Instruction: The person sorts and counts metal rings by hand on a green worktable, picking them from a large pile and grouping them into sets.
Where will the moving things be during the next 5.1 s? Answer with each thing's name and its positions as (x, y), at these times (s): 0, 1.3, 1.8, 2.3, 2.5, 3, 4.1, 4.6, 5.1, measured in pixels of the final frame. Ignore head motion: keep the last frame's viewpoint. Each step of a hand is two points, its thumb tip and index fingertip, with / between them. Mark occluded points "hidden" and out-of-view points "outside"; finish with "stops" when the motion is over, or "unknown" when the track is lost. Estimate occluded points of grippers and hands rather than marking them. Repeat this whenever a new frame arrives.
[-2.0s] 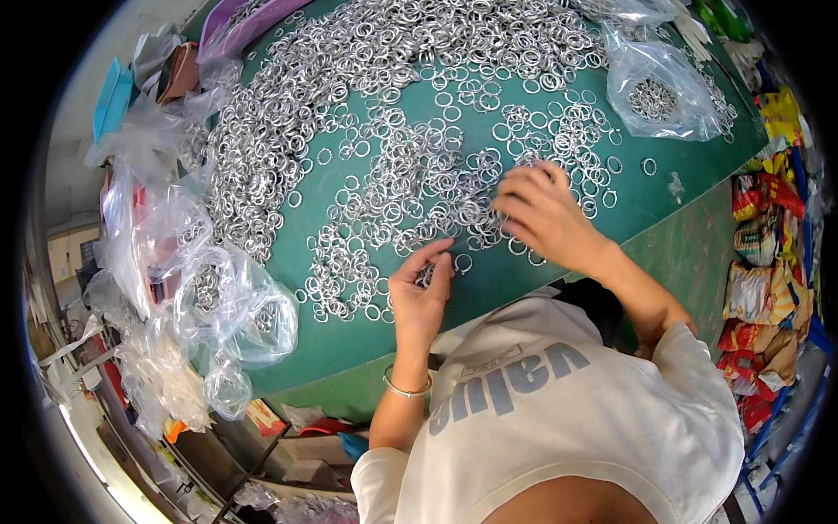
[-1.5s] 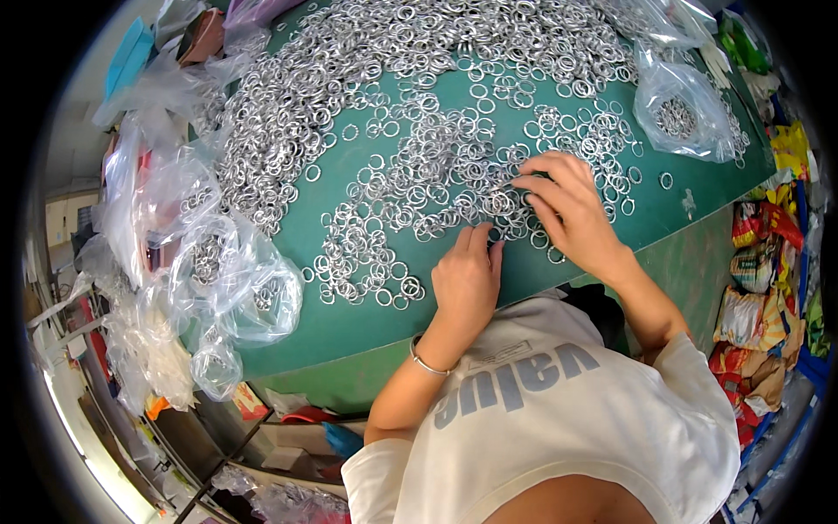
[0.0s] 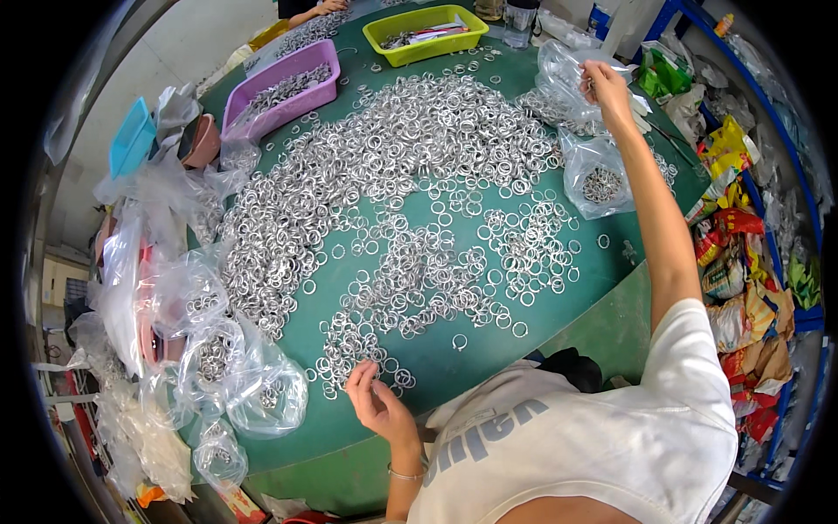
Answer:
left hand: (377, 380)/(375, 364) outside/(398, 518) (360, 286)/(353, 279) (327, 305)/(320, 293) (336, 299)/(325, 292) (366, 284)/(360, 279) (380, 338)/(373, 333) (371, 338)/(364, 332) (340, 335)/(342, 335)
right hand: (582, 65)/(574, 71) (477, 273)/(469, 264) (408, 293)/(390, 277) (347, 246)/(348, 240) (378, 225)/(368, 221) (403, 251)/(403, 243) (432, 294)/(422, 280) (387, 339)/(376, 316) (410, 308)/(400, 302)

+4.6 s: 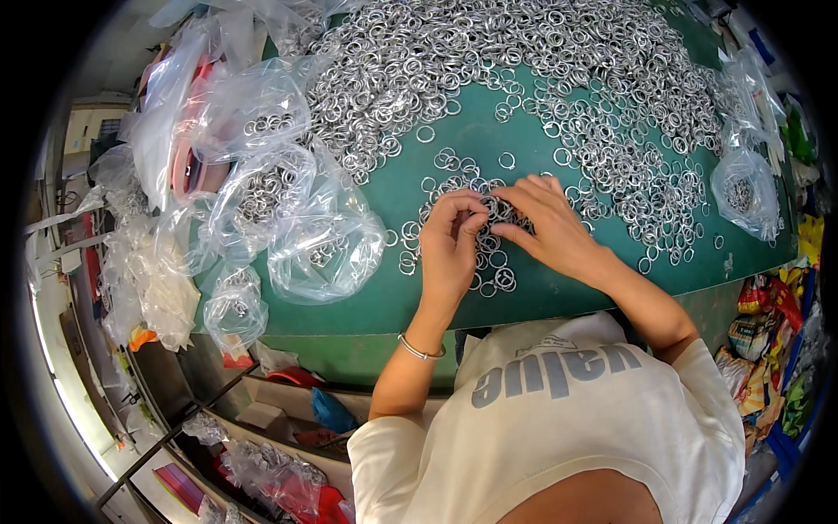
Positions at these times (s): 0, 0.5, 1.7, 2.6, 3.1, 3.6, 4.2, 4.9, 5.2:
handful of metal rings: hidden hidden (440, 276) (432, 314) hidden hidden hidden hidden hidden
handful of metal rings: hidden hidden hidden (545, 239) (601, 252) hidden hidden hidden hidden
left hand: (483, 219)/(480, 210) (449, 203)/(451, 204) (480, 276)/(467, 261) (442, 284)/(446, 284) (443, 278)/(421, 262) (452, 276)/(459, 262) (582, 198)/(596, 167) (541, 188)/(546, 158) (583, 145)/(581, 137)
right hand: (503, 227)/(501, 197) (541, 205)/(533, 193) (508, 258)/(512, 253) (522, 245)/(533, 240) (572, 244)/(566, 254) (632, 243)/(620, 205) (628, 230)/(617, 198) (623, 171)/(623, 168) (633, 179)/(635, 175)

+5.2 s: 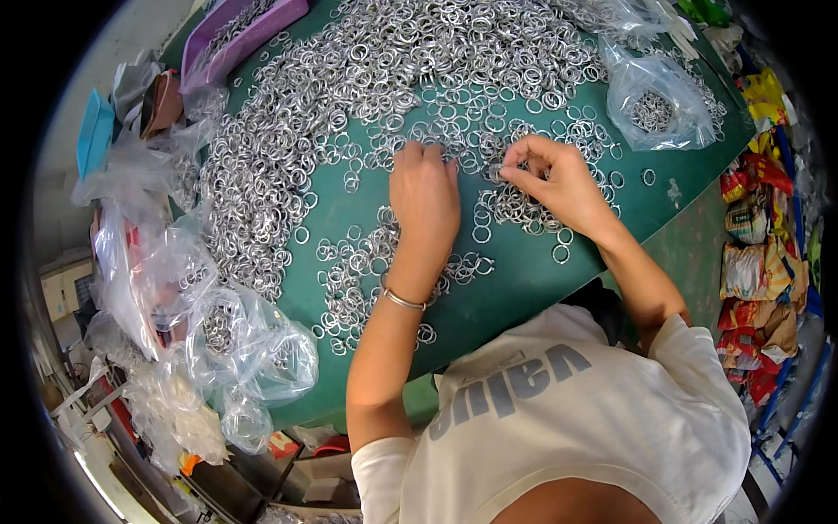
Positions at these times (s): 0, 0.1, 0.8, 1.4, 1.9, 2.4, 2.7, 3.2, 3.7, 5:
handful of metal rings: hidden hidden (465, 240) (441, 244) (439, 252) (440, 264) (435, 262) (447, 279) hidden (432, 311)
handful of metal rings: hidden hidden (539, 219) (533, 240) (520, 262) (526, 277) (530, 270) (537, 256) (538, 267) hidden
tangled metal rings: (499, 172) (508, 168) (493, 200) (487, 215) (482, 242) (483, 258) (476, 254) (489, 251) (486, 259) (481, 289)
left hand: (445, 162)/(439, 155) (445, 162)/(440, 159) (495, 219)/(488, 213) (462, 218)/(472, 215) (466, 225)/(471, 229) (466, 233)/(471, 238) (459, 228)/(467, 235) (478, 258)/(482, 243) (480, 262)/(472, 243) (461, 280)/(466, 295)
right hand: (506, 172)/(508, 165) (512, 166)/(507, 162) (512, 189)/(486, 182) (499, 206)/(505, 229) (484, 227)/(495, 254) (485, 239)/(490, 274) (486, 261)/(486, 246) (495, 258)/(496, 266) (490, 263)/(488, 267) (487, 291)/(489, 281)

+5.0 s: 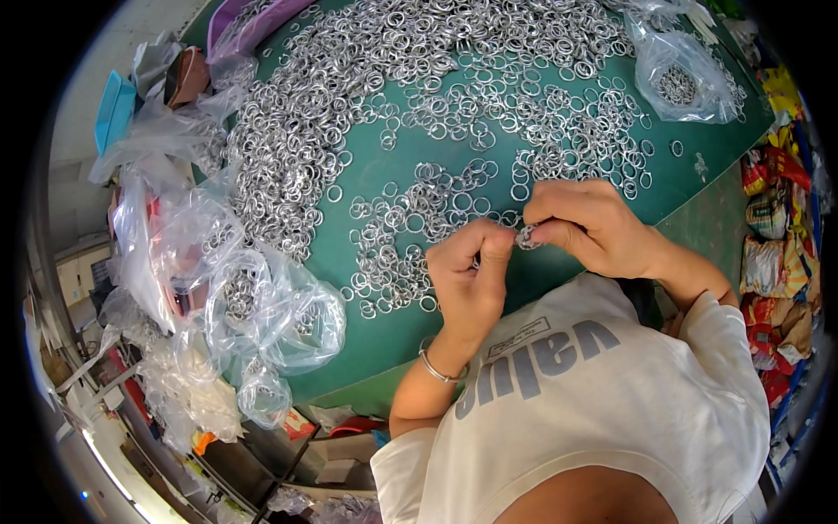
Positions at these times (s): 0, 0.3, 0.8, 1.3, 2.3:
handful of metal rings: (475, 261) (476, 255) (474, 252) (456, 238) (425, 214)
left hand: (507, 227)/(508, 247) (500, 219)/(510, 249) (484, 204)/(501, 232) (442, 199)/(443, 205) (409, 171)/(435, 174)
right hand: (533, 238)/(534, 228) (532, 231)/(530, 226) (529, 234)/(531, 229) (581, 135)/(577, 145) (447, 111)/(448, 101)

